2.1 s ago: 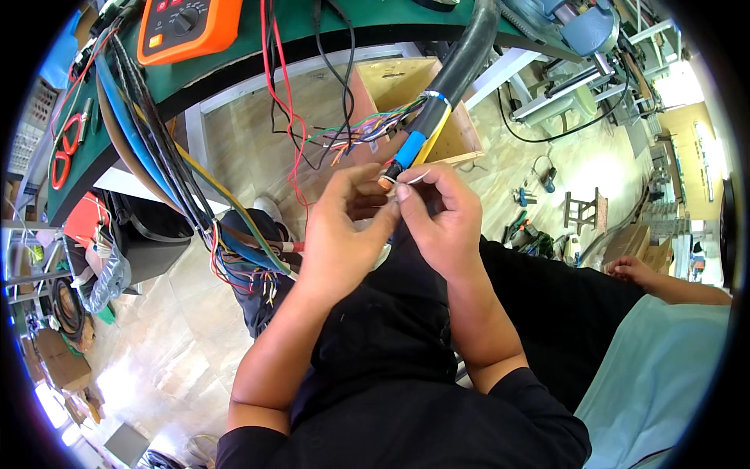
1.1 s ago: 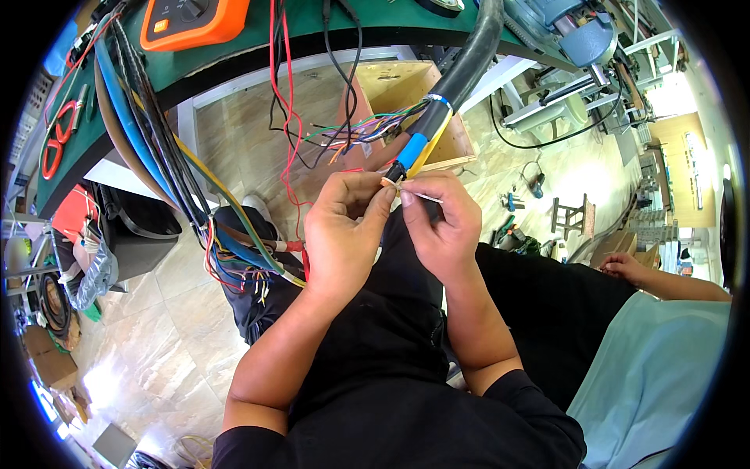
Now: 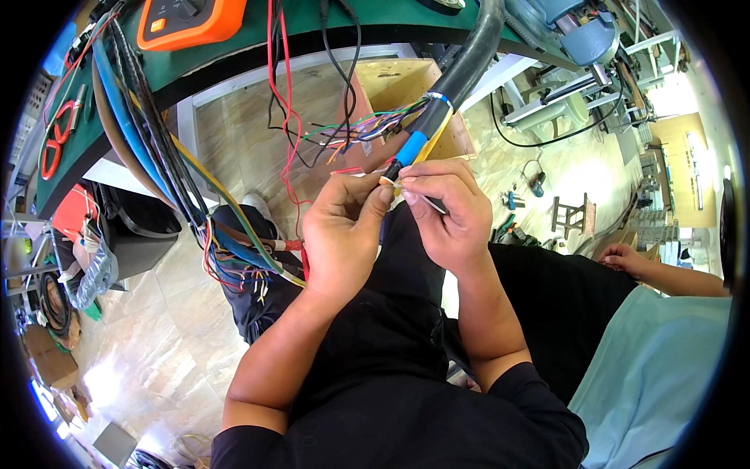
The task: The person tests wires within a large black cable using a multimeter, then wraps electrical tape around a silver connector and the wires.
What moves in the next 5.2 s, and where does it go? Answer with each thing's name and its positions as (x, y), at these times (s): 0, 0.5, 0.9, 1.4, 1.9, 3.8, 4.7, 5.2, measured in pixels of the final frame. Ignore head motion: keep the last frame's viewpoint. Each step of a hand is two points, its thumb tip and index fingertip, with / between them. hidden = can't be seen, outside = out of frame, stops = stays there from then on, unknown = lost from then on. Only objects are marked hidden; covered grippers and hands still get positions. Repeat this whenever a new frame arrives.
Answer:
single white zip tie: (417, 196) (420, 205) (407, 197) (400, 196) (391, 193) hidden (402, 204) hidden
left hand: (388, 191)/(380, 185) (387, 191)/(379, 186) (386, 191)/(378, 186) (385, 191)/(378, 187) (377, 192)/(367, 186) (352, 202)/(342, 224) (340, 134)/(346, 177) (308, 144)/(313, 210)
right hand: (408, 191)/(412, 185) (411, 204)/(417, 198) (418, 208)/(418, 195) (409, 198)/(410, 222) (395, 202)/(395, 225) (395, 218)/(394, 242) (407, 230)/(405, 253) (467, 200)/(453, 215)

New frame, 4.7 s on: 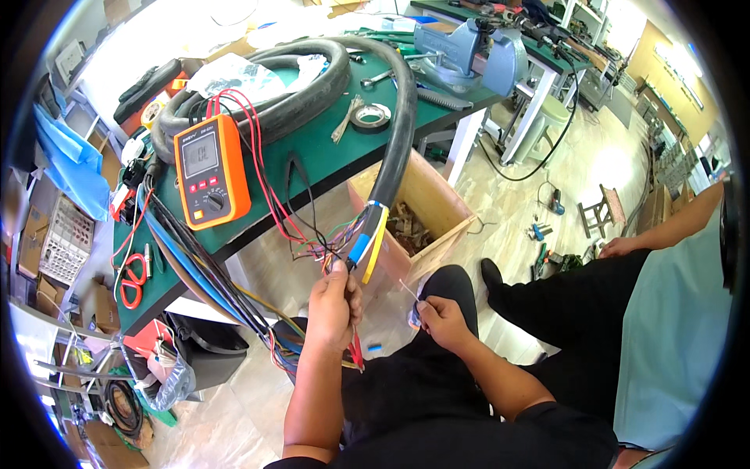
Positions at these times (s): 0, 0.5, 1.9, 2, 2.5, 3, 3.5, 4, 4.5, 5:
single white zip tie: (409, 290) hidden (354, 92) (354, 93) (366, 97) (366, 97) (366, 97) hidden hidden hidden
bundle of white zip ties: (347, 118) (347, 118) (347, 112) (346, 112) (344, 111) (342, 109) (336, 102) (337, 95) (337, 94) (331, 90)
left hand: (338, 261)/(350, 287) (313, 278)/(329, 314) (341, 130)/(333, 131) (341, 129)/(333, 132) (340, 128)/(332, 130) (338, 125)/(328, 127) (328, 121)/(321, 121) (333, 118)/(325, 116) (335, 117)/(327, 116) (331, 113)/(324, 116)
right hand: (420, 307)/(424, 325) (460, 267)/(454, 282) (367, 100)/(366, 98) (365, 98)/(364, 97) (361, 84)/(363, 86) (357, 83)/(359, 87) (354, 77)/(358, 80) (342, 86)/(346, 94) (341, 86)/(344, 94) (340, 93)/(343, 97)

